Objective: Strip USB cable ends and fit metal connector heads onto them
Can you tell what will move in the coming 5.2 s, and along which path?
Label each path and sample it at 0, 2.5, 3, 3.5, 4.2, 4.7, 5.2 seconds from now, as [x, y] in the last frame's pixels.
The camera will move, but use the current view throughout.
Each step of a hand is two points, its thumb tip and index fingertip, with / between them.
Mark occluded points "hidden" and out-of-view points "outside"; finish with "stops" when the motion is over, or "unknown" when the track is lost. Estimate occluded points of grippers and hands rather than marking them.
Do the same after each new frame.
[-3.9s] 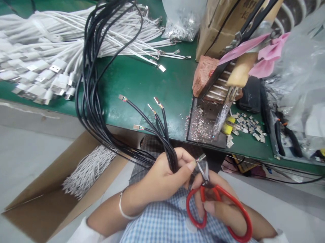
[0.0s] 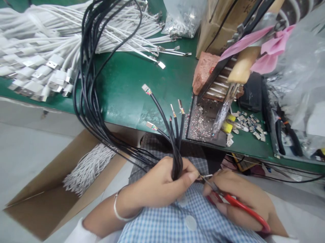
bundle of black USB cables: [92, 122] [96, 110] [101, 105] stops
red-handled scissors: [231, 200] [300, 135] [310, 131] stops
left hand: [199, 175]/[195, 187] [202, 156]/[193, 163] [202, 146]/[196, 155] [205, 140]/[198, 148] [204, 140]/[200, 148] [204, 141]/[197, 148] [204, 144]/[198, 149]
right hand: [219, 198]/[205, 197] [305, 133]/[309, 128] [223, 160]/[223, 160] [215, 151]/[218, 153] [216, 151]/[219, 154] [214, 152]/[216, 155] [212, 152]/[215, 155]

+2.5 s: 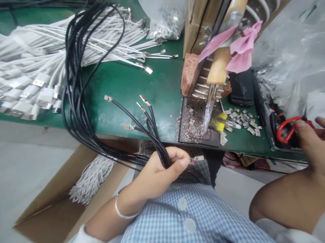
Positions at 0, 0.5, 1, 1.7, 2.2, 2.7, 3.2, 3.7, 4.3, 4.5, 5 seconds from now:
bundle of black USB cables: [80, 127] [84, 121] [85, 120] [85, 119] [85, 119] [83, 119] stops
left hand: [194, 160]/[187, 168] [194, 150]/[189, 159] [196, 144]/[191, 152] [195, 144]/[192, 152] [195, 145]/[190, 152] [195, 148]/[191, 153] [197, 145]/[191, 152] [196, 157]/[194, 158] [194, 167]/[203, 165] [191, 167]/[205, 168] [193, 159]/[194, 160]
right hand: [301, 126]/[304, 120] [216, 162]/[215, 162] [208, 153]/[209, 157] [208, 154]/[209, 158] [206, 155]/[207, 159] [205, 155]/[206, 159] [206, 154]/[205, 158] [210, 157]/[213, 163] [213, 166]/[217, 174] [212, 164]/[215, 172] [211, 164]/[214, 172]

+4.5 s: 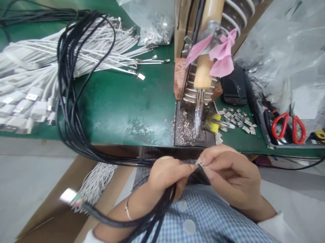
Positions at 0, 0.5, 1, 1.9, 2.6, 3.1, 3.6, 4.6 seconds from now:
left hand: [187, 171]/[199, 172] [188, 163]/[190, 164] [189, 157]/[191, 160] [188, 152]/[191, 154] [189, 151]/[191, 154] [189, 152]/[190, 154] [189, 152]/[191, 154] [190, 162]/[190, 166]
right hand: [207, 167]/[209, 176] [206, 167]/[208, 176] [203, 159]/[203, 166] [200, 152]/[202, 157] [200, 155]/[201, 161] [200, 153]/[201, 158] [201, 153]/[201, 159] [207, 167]/[211, 175]

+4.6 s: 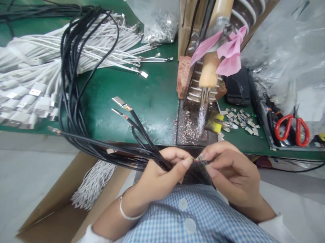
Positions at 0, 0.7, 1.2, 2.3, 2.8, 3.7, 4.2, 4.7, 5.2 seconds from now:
bundle of black USB cables: [76, 128] [74, 131] [74, 130] [75, 128] [74, 129] [74, 129] [73, 131] [72, 138] [69, 142]
left hand: [192, 161]/[192, 166] [193, 168]/[192, 172] [193, 168]/[193, 173] [193, 170]/[192, 176] [194, 177]/[195, 181] [198, 180]/[197, 181] [197, 178]/[196, 181] [189, 168]/[192, 170] [184, 190]/[197, 199]
right hand: [209, 167]/[213, 175] [210, 171]/[216, 180] [207, 167]/[205, 172] [204, 160]/[207, 164] [202, 162]/[204, 166] [204, 165]/[202, 163] [202, 165]/[199, 165] [214, 205]/[217, 204] [204, 191]/[200, 193]

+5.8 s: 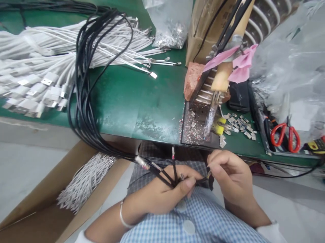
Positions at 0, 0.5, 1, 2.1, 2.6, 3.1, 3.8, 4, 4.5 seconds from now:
bundle of black USB cables: [85, 125] [89, 121] [91, 119] [90, 120] [90, 119] [91, 119] [89, 121] stops
left hand: [198, 183]/[202, 186] [197, 167]/[192, 179] [197, 163]/[190, 175] [193, 164]/[190, 173] [191, 165]/[194, 167] [193, 168]/[197, 167] [199, 169]/[204, 170] [199, 170]/[203, 172] [194, 170]/[196, 170]
right hand: [211, 165]/[211, 174] [211, 162]/[212, 175] [211, 160]/[212, 171] [210, 161]/[211, 172] [210, 162]/[211, 164] [213, 158]/[210, 161] [207, 157]/[204, 162] [209, 158]/[206, 163] [216, 163]/[212, 166]

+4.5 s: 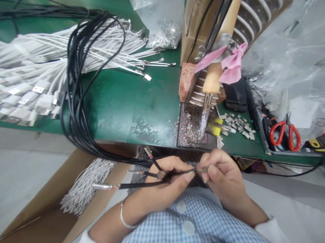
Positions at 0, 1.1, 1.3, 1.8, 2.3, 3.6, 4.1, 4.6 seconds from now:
left hand: [191, 174]/[192, 174] [192, 177]/[193, 179] [193, 178]/[194, 182] [195, 185]/[188, 193] [189, 177]/[188, 189] [189, 177]/[194, 182] [191, 177]/[196, 182] [191, 176]/[193, 178]
right hand: [211, 168]/[209, 171] [208, 173]/[203, 172] [212, 177]/[206, 177] [203, 175]/[198, 179] [208, 170]/[203, 177] [210, 172]/[203, 177] [207, 170]/[202, 176] [206, 170]/[202, 175]

